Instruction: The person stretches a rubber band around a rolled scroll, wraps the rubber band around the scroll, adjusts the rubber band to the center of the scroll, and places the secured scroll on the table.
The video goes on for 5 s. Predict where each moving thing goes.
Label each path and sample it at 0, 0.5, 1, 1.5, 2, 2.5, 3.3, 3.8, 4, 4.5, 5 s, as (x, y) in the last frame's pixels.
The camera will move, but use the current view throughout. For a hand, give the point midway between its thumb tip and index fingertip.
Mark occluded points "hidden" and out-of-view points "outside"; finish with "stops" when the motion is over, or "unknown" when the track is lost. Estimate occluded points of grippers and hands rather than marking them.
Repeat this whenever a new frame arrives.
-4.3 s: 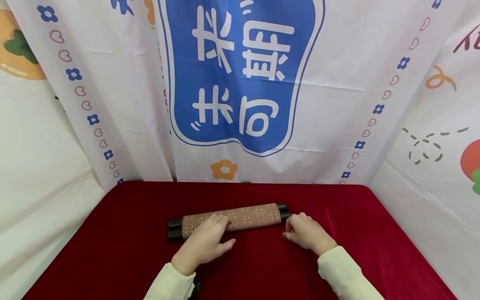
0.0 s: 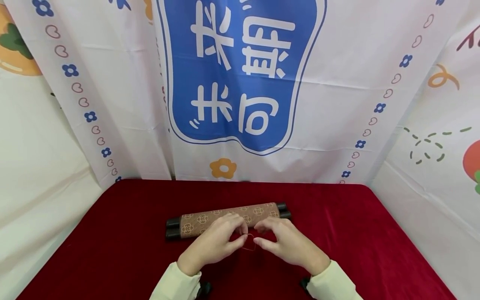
thin rubber band: (250, 242) (252, 240) (259, 237) (287, 227) (291, 226) (296, 230) (305, 229) (307, 225) (307, 224) (299, 221) (296, 223)
left hand: (240, 236) (239, 235) (238, 235) (235, 227) (240, 217) (251, 217) (259, 215) (261, 215) (261, 216) (263, 224) (263, 223)
right hand: (248, 235) (250, 237) (254, 229) (274, 220) (283, 221) (287, 220) (294, 220) (298, 217) (296, 214) (288, 212) (287, 216)

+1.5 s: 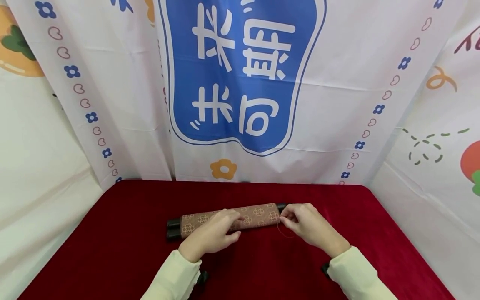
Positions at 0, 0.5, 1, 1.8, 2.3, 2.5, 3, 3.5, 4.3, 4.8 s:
brown patterned rolled scroll: (229, 220) (229, 220) (230, 220) (229, 221) (229, 222) (230, 223) (231, 227) (231, 226) (232, 231) (233, 234)
thin rubber band: (287, 227) (291, 226) (297, 230) (305, 229) (307, 226) (307, 224) (299, 221) (296, 223) hidden hidden
left hand: (236, 227) (240, 217) (251, 217) (260, 216) (261, 215) (262, 217) (263, 225) stops
right hand: (274, 220) (284, 221) (288, 220) (294, 220) (298, 217) (296, 215) (288, 213) (287, 216) (282, 219) (280, 212)

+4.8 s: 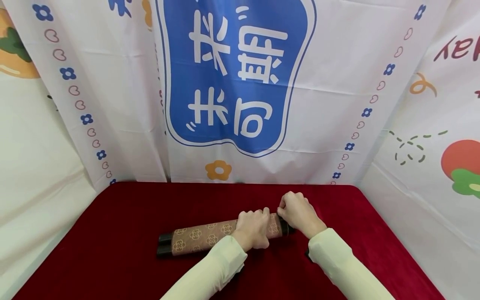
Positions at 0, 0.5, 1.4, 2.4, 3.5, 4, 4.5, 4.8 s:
brown patterned rolled scroll: (228, 233) (228, 233) (227, 231) (229, 232) (220, 225) (212, 214) (225, 218) (222, 218)
thin rubber band: hidden hidden hidden (273, 209) (277, 232) (276, 217) (272, 222) (284, 206)
left hand: (259, 225) (258, 226) (256, 226) (264, 229) (257, 219) (254, 201) (268, 208) (262, 198)
right hand: (274, 211) (268, 211) (267, 221) (269, 202) (276, 264) (278, 251) (256, 246) (290, 211)

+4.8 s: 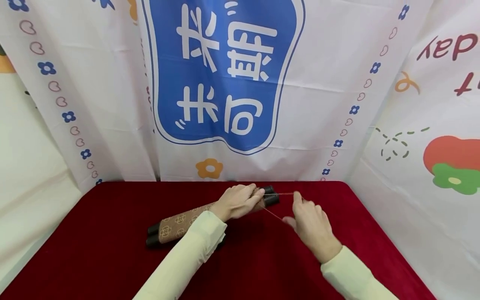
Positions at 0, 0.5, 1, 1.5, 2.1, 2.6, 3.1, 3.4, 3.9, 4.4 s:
brown patterned rolled scroll: (212, 217) (213, 222) (217, 225) stops
left hand: (253, 196) (254, 203) (257, 207) (267, 219) (264, 218) (254, 222) (246, 224) (257, 219) (253, 221) (241, 225)
right hand: (281, 208) (256, 205) (262, 206) (266, 204) stops

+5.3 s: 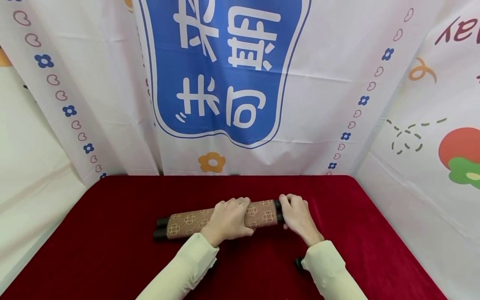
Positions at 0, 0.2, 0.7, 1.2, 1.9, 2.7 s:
brown patterned rolled scroll: (223, 220) (223, 219) (223, 220) (225, 218) (227, 218) (230, 211)
left hand: (246, 218) (233, 222) (234, 219) (235, 218) (215, 222) (221, 212)
right hand: (273, 200) (273, 200) (274, 200) (275, 199) (276, 200) (280, 192)

